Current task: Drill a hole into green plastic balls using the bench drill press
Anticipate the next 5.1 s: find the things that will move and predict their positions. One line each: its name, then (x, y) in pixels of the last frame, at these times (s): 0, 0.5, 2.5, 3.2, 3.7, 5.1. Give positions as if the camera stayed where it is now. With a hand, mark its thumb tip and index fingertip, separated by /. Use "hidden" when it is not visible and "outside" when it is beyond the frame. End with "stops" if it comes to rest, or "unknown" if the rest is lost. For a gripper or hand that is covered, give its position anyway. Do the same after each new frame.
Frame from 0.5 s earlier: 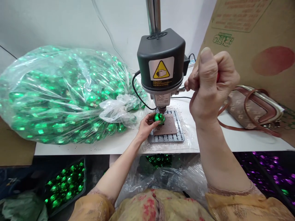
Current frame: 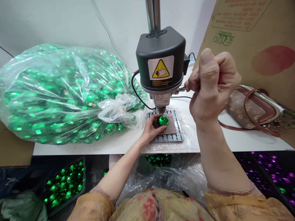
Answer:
shiny green plastic ball: hidden hidden hidden (150, 119) (160, 120) (163, 122)
right hand: (207, 54)/(200, 79) (203, 87)/(204, 107) (207, 55)/(202, 82) (208, 58)/(203, 82) (208, 60)/(202, 84) (197, 96)/(201, 113)

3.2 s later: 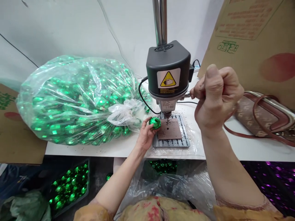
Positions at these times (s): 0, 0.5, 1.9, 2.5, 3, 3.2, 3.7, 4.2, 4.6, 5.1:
shiny green plastic ball: (155, 123) (165, 124) (168, 126) (168, 126) (165, 166) hidden hidden hidden hidden hidden
shiny green plastic ball: hidden hidden hidden hidden hidden hidden (147, 116) (156, 126) (161, 125) (166, 124)
left hand: (152, 122)/(151, 118) (168, 127)/(162, 118) (173, 130)/(167, 120) (174, 130)/(167, 120) (172, 182)/(170, 165) (149, 123)/(151, 120) (152, 118)/(148, 112) (162, 127)/(155, 118) (163, 124)/(160, 119) (170, 128)/(164, 119)
right hand: (211, 69)/(207, 89) (211, 71)/(207, 91) (202, 103)/(206, 118) (204, 102)/(208, 120) (206, 64)/(207, 87) (207, 63)/(207, 87) (208, 64)/(205, 86) (209, 65)/(206, 87) (209, 68)/(207, 89) (210, 69)/(208, 90)

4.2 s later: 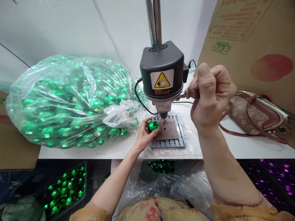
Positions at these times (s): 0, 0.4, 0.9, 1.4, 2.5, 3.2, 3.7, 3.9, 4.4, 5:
shiny green plastic ball: (153, 126) (159, 125) (163, 125) (165, 126) (165, 127) (168, 164) hidden hidden hidden hidden
shiny green plastic ball: hidden hidden (138, 116) (138, 116) (138, 116) (138, 116) (141, 114) (142, 114) (160, 123) (166, 126)
left hand: (159, 128)/(152, 118) (161, 124)/(158, 119) (167, 129)/(161, 120) (169, 131)/(164, 120) (170, 130)/(164, 121) (176, 174)/(167, 160) (147, 113)/(146, 113) (147, 116)/(146, 111) (165, 126)/(161, 117) (170, 130)/(165, 120)
right hand: (203, 67)/(200, 88) (202, 70)/(202, 90) (203, 71)/(203, 91) (204, 72)/(202, 94) (197, 106)/(201, 120) (202, 65)/(202, 88) (202, 66)/(201, 91) (202, 68)/(201, 91) (203, 69)/(202, 91) (204, 71)/(202, 92)

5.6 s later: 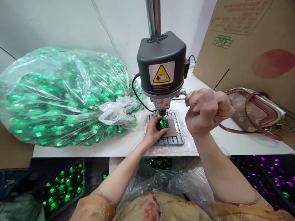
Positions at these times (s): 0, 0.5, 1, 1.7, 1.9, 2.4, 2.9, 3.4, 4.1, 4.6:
shiny green plastic ball: (163, 124) (163, 124) (164, 126) (164, 169) hidden hidden hidden hidden hidden hidden
shiny green plastic ball: hidden hidden hidden hidden hidden (141, 112) (153, 123) (160, 123) (163, 124) (163, 124)
left hand: (168, 127)/(163, 118) (168, 127)/(163, 118) (168, 127)/(163, 118) (167, 166)/(165, 152) (143, 116)/(145, 113) (144, 111)/(142, 108) (156, 124)/(153, 116) (164, 126)/(160, 118) (168, 128)/(161, 119) (168, 128)/(161, 118)
right hand: (207, 94)/(201, 112) (199, 104)/(200, 118) (197, 107)/(201, 122) (205, 45)/(206, 76) (208, 48)/(206, 78) (208, 51)/(204, 81) (209, 52)/(205, 80) (210, 53)/(205, 81) (211, 74)/(202, 100) (205, 96)/(202, 115)

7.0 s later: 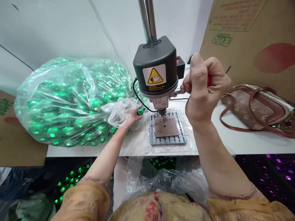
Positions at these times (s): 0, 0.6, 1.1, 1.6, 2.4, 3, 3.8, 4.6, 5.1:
drill press lever with red grip: (182, 90) (200, 75) hidden hidden (182, 90) (180, 91) (181, 90) (177, 92) (179, 95)
shiny green plastic ball: (140, 110) (169, 160) hidden hidden hidden hidden hidden hidden hidden
shiny green plastic ball: hidden hidden hidden hidden hidden (148, 122) (161, 122) (165, 123) (165, 124)
left hand: (143, 113)/(140, 108) (170, 160)/(171, 150) unknown
right hand: (195, 58)/(197, 83) (196, 52)/(186, 75) unknown

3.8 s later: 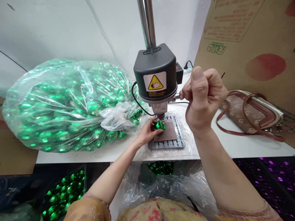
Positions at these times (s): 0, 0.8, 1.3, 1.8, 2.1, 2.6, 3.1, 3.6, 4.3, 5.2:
drill press lever with red grip: (181, 96) (178, 98) (178, 101) (180, 102) (179, 101) stops
shiny green plastic ball: (159, 126) (164, 127) (164, 128) (164, 128) (164, 127) (162, 168) hidden hidden hidden hidden
shiny green plastic ball: hidden hidden hidden hidden hidden hidden hidden hidden (157, 122) (164, 128)
left hand: (163, 129)/(159, 119) (168, 132)/(162, 122) (168, 133)/(163, 122) (168, 133)/(163, 122) (168, 132)/(163, 122) (165, 178)/(168, 167) (141, 119)/(144, 117) unknown
right hand: (196, 71)/(195, 92) (201, 82)/(195, 108) (196, 98)/(205, 115) (192, 110)/(203, 121) (196, 94)/(200, 115) (198, 69)/(199, 91) (199, 71)/(197, 95) (199, 71)/(197, 93) (199, 75)/(195, 95) (198, 77)/(195, 97)

